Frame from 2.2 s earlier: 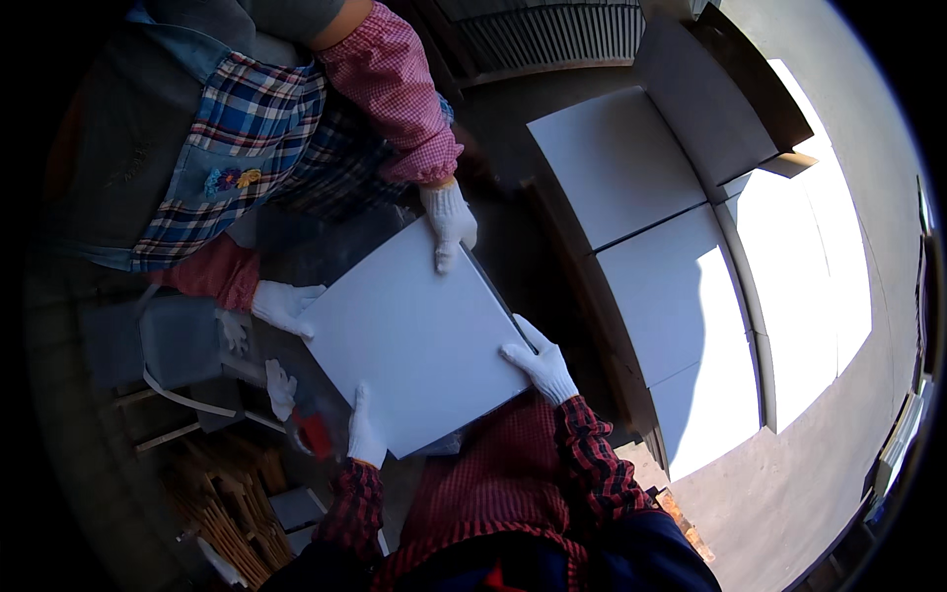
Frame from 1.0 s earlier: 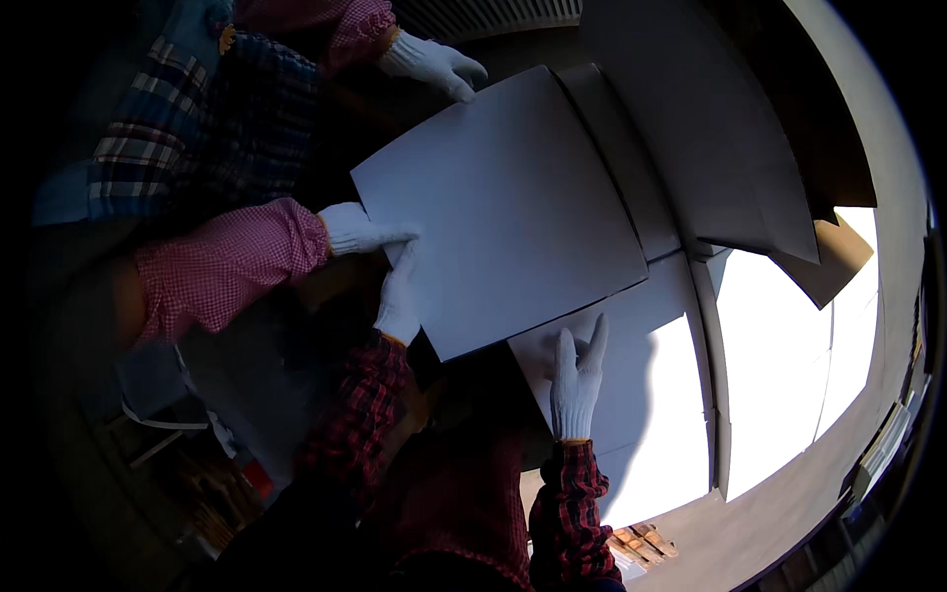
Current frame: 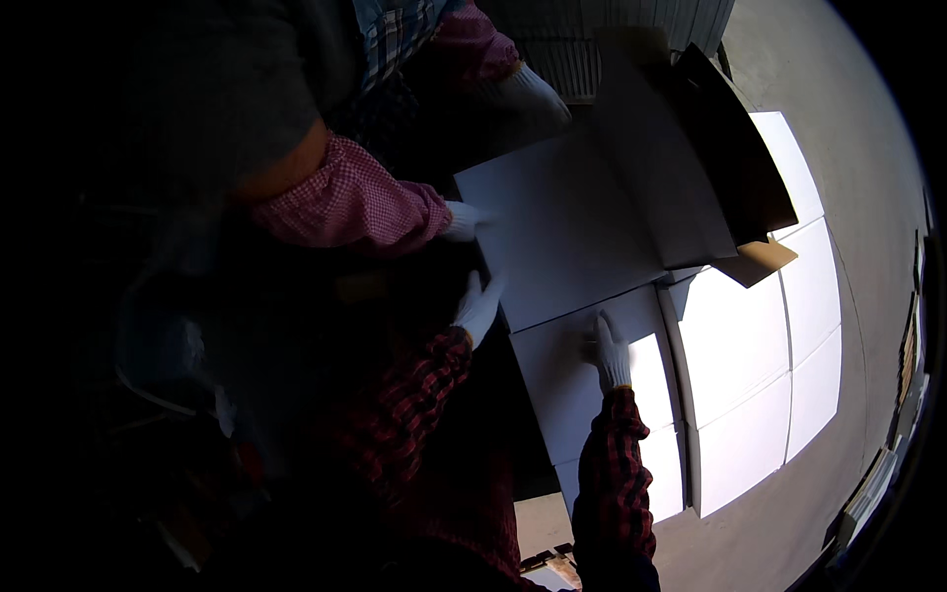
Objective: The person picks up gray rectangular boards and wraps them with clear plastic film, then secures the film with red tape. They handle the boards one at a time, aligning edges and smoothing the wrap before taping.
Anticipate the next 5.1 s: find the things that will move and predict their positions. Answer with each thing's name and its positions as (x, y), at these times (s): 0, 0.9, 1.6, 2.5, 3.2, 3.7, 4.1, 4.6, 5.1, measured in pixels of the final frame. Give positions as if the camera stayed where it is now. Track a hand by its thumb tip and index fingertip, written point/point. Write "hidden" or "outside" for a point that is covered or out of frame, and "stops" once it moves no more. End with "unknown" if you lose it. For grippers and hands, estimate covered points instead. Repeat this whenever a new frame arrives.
gray square board: hidden hidden hidden (176, 419) (176, 419) (176, 419) (176, 419) (186, 418) (201, 441)
left hand: (497, 276)/(471, 276) (377, 571)/(377, 555) (310, 567)/(314, 552) (222, 531)/(228, 521) (185, 481)/(192, 481) (164, 427)/(158, 422) stops
right hand: (596, 320)/(598, 314) (476, 454)/(478, 458) (417, 466)/(420, 464) (317, 493)/(324, 490) (203, 449)/(207, 436) (180, 432)/(171, 419) (176, 420)/(162, 412) (183, 422)/(177, 417) (195, 439)/(199, 435)

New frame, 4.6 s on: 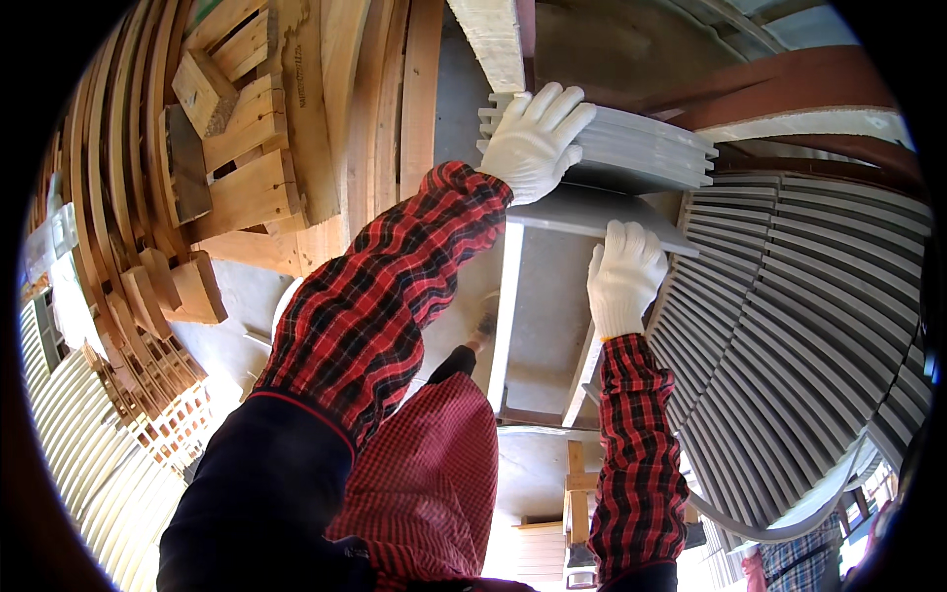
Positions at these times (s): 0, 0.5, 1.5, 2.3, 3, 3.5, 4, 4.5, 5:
gray square board: (599, 219) (539, 263) (536, 537) (540, 506) (541, 519) (553, 522) (587, 516) (589, 525) (594, 532)
red tape dispenser: (584, 581) (584, 581) (584, 581) (587, 560) (588, 585) stops
white glove with yellow cuff: (619, 569) (619, 569) (619, 569) (619, 569) (619, 569) (603, 584) (637, 554) (583, 534) (565, 564)
left hand: (576, 150)/(591, 111) (574, 139)/(584, 96) (545, 527)/(538, 511) (533, 527)/(529, 506) (525, 536)/(524, 515) (543, 543)/(539, 521) (584, 528)/(582, 507) (575, 538)/(584, 514) (562, 546)/(567, 528)
right hand: (598, 252)/(613, 225) (561, 316)/(570, 322) (544, 579)/(541, 568) (586, 563)/(589, 560) (624, 552)/(642, 561) (607, 577)/(614, 574) (642, 548)/(657, 553) (572, 546)/(587, 545) (565, 564)/(579, 566)

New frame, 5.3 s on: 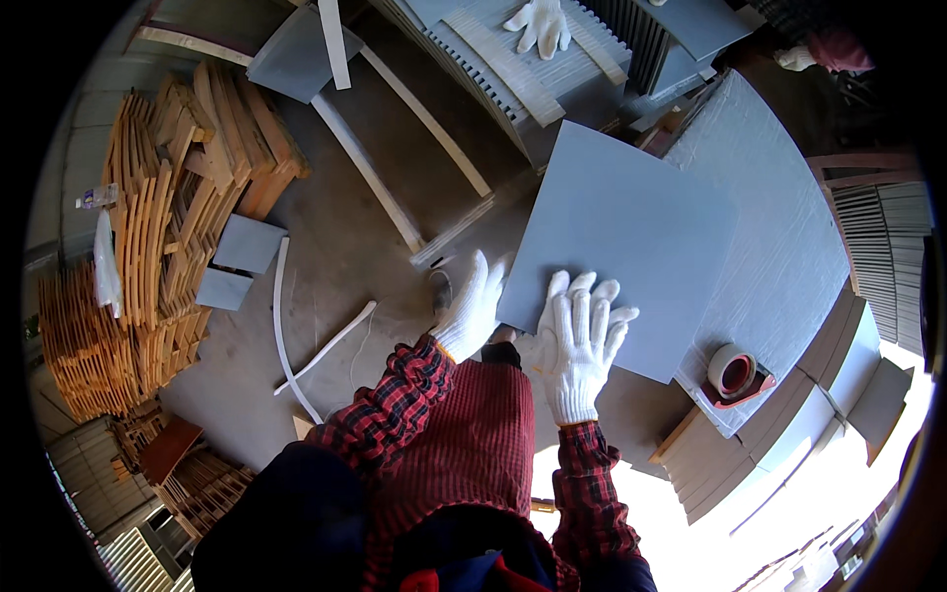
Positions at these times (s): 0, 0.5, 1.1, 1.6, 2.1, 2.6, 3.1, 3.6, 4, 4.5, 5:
gray square board: (621, 249) (611, 251) (625, 246) (620, 252) (613, 255) (622, 259) (616, 252) (800, 262) (803, 299) (785, 297) (783, 298)
white glove with yellow cuff: (562, 326) (626, 167) (641, 369) (623, 186) (527, 31) stops
left hand: (481, 263)/(515, 255) (461, 270)/(501, 268) (527, 263)/(531, 266) (546, 283)/(539, 292) (557, 282)/(550, 297) (541, 271)/(531, 285) (513, 237)/(505, 241) (736, 185)/(698, 171) (791, 259)/(774, 241) (753, 364)/(764, 334) (717, 395)/(756, 380)
right hand: (551, 337)/(565, 295) (627, 153)/(639, 129) (645, 371)/(670, 348) (648, 163)/(632, 162) (594, 47)/(629, 35) (676, 312)/(705, 316) (692, 296)/(697, 301) (846, 344)/(845, 328) (820, 355)/(811, 354) (812, 345)/(814, 357) (815, 346)/(819, 356)

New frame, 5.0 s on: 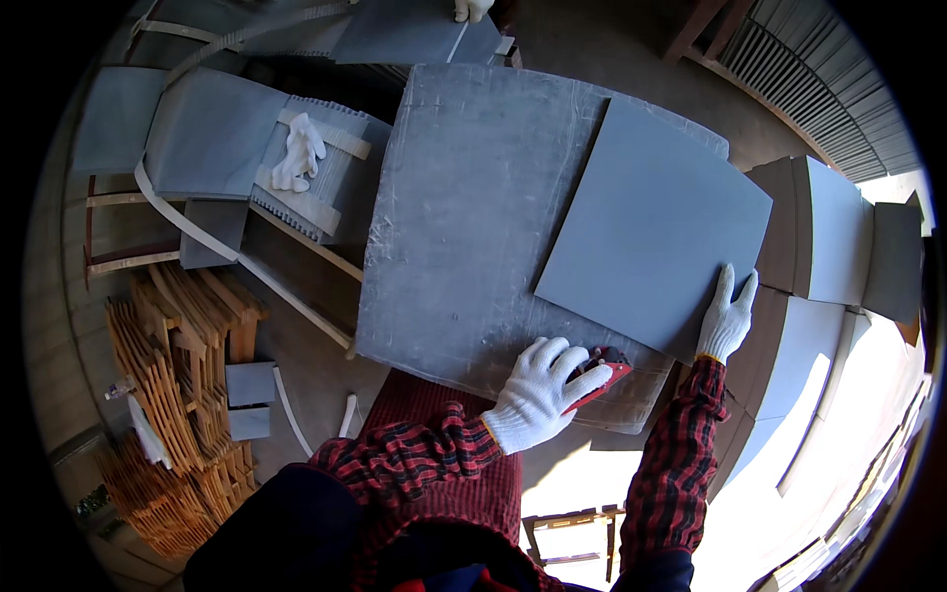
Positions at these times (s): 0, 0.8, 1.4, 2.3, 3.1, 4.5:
gray square board: (654, 234) (642, 269) (660, 273) (669, 262) stops
red tape dispenser: (587, 376) (411, 293) (422, 286) stops
left hand: (573, 397)/(603, 368) (427, 316)/(395, 264) (440, 311)/(410, 263) (285, 401)/(284, 385) (236, 315)/(245, 303) (202, 263)/(195, 266)
right hand: (729, 266)/(755, 269) (713, 313)/(741, 309) (723, 308)/(747, 302) (420, 414)/(425, 392) (313, 293)/(323, 284) (171, 160)/(161, 131)

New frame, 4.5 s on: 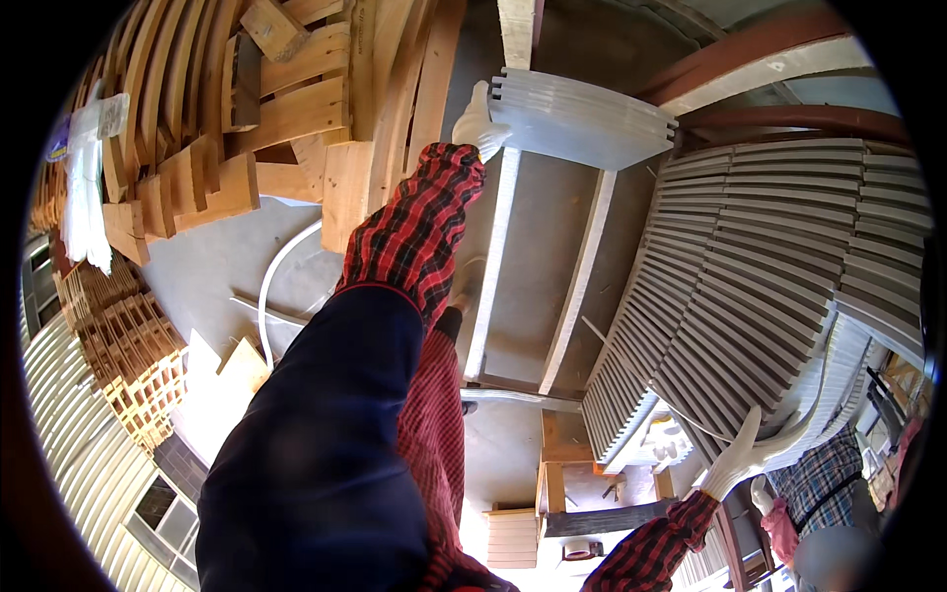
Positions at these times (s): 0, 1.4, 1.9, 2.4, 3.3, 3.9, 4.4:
gray square board: (580, 141) (577, 145) (578, 167) (512, 239) (507, 503) (487, 541) (503, 532)
white glove with yellow cuff: (670, 438) (670, 438) (670, 438) (670, 438) (674, 439) (509, 494) (494, 552)
left hand: (504, 127)/(482, 84) (519, 113)/(494, 112) (538, 161)/(535, 152) (491, 249)/(475, 234) (472, 517)/(470, 499) (448, 555)/(449, 540) (479, 538)/(483, 519)
right hand: (764, 408)/(808, 417) (762, 411)/(809, 417) (763, 411)/(805, 418) (762, 403)/(805, 415) (662, 454)/(664, 448) (513, 502)/(507, 498) (493, 558)/(494, 554)

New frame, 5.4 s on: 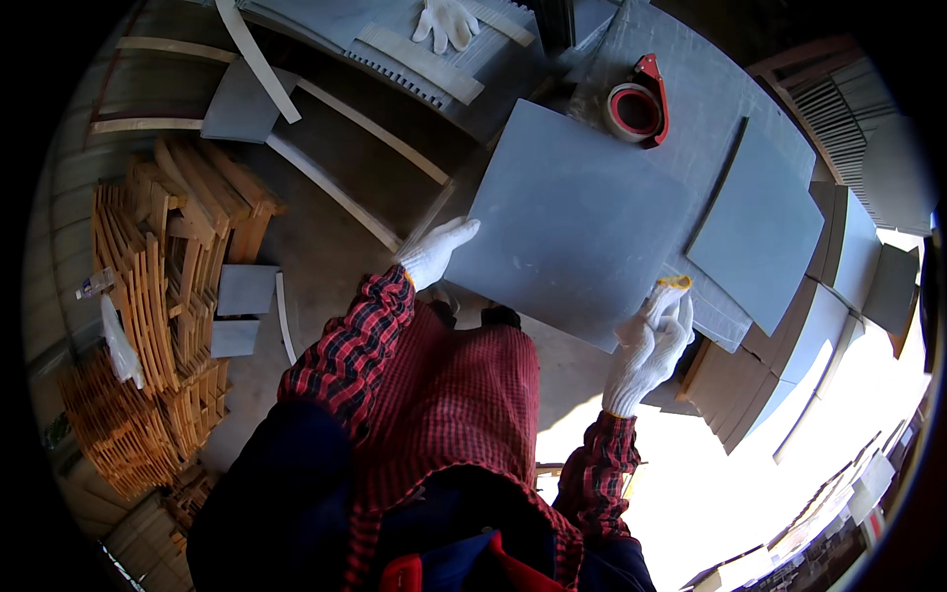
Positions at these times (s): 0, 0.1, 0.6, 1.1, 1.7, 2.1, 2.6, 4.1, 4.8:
gray square board: (570, 222) (568, 221) (550, 225) (570, 231) (565, 224) (570, 230) (564, 226) (571, 230) (573, 228)
white glove with yellow cuff: (656, 311) (610, 266) (676, 185) (514, 154) (661, 302) (522, 280) (556, 361) (489, 289) (532, 264)
left hand: (472, 219)/(485, 222) (475, 224)/(485, 227) (477, 238)/(484, 238) (427, 218)/(466, 226) (472, 212)/(497, 227) (481, 213)/(492, 221) (463, 214)/(489, 231) (482, 237)/(465, 233) (483, 244)/(469, 243)
right hand: (637, 317)/(643, 313) (590, 296)/(603, 278) (626, 184)/(662, 166) (485, 194)/(482, 164) (627, 317)/(644, 298) (487, 312)/(490, 290) (543, 371)/(552, 357) (458, 291)/(469, 282) (504, 260)/(509, 255)

